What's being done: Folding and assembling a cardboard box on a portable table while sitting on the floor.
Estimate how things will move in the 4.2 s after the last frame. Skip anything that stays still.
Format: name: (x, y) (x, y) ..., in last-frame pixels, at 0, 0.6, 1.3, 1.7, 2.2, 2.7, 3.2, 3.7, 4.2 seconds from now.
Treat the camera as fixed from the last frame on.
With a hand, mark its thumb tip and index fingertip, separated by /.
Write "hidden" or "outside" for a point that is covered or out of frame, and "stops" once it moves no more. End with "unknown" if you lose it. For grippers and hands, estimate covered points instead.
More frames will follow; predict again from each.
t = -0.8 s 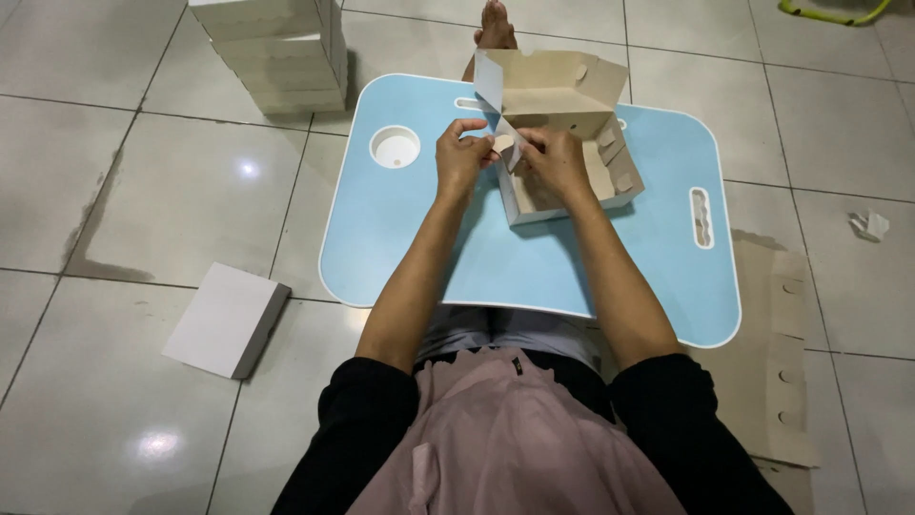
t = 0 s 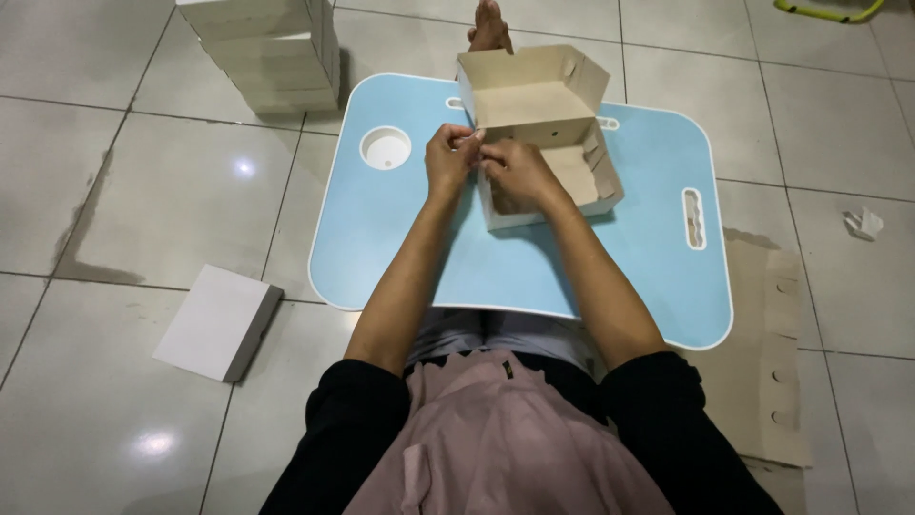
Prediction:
white cardboard box with hinged lid: (542, 140) (542, 142) (561, 143) (559, 148) (556, 154) (548, 161) (546, 161) (541, 168) (535, 154)
left hand: (480, 133)/(470, 132) (481, 138)/(471, 110) (495, 142)/(488, 96) (501, 133)/(491, 93) (477, 137)/(486, 125) (483, 127)/(498, 101) (484, 149)/(500, 101) (434, 111)/(454, 70) (518, 157)/(522, 134)
right hand: (482, 164)/(472, 149) (618, 132)/(610, 124) (663, 118)/(658, 92) (624, 129)/(642, 89) (618, 147)/(626, 124) (607, 155)/(615, 114) (602, 153)/(603, 112) (650, 122)/(666, 83) (554, 156)/(562, 131)

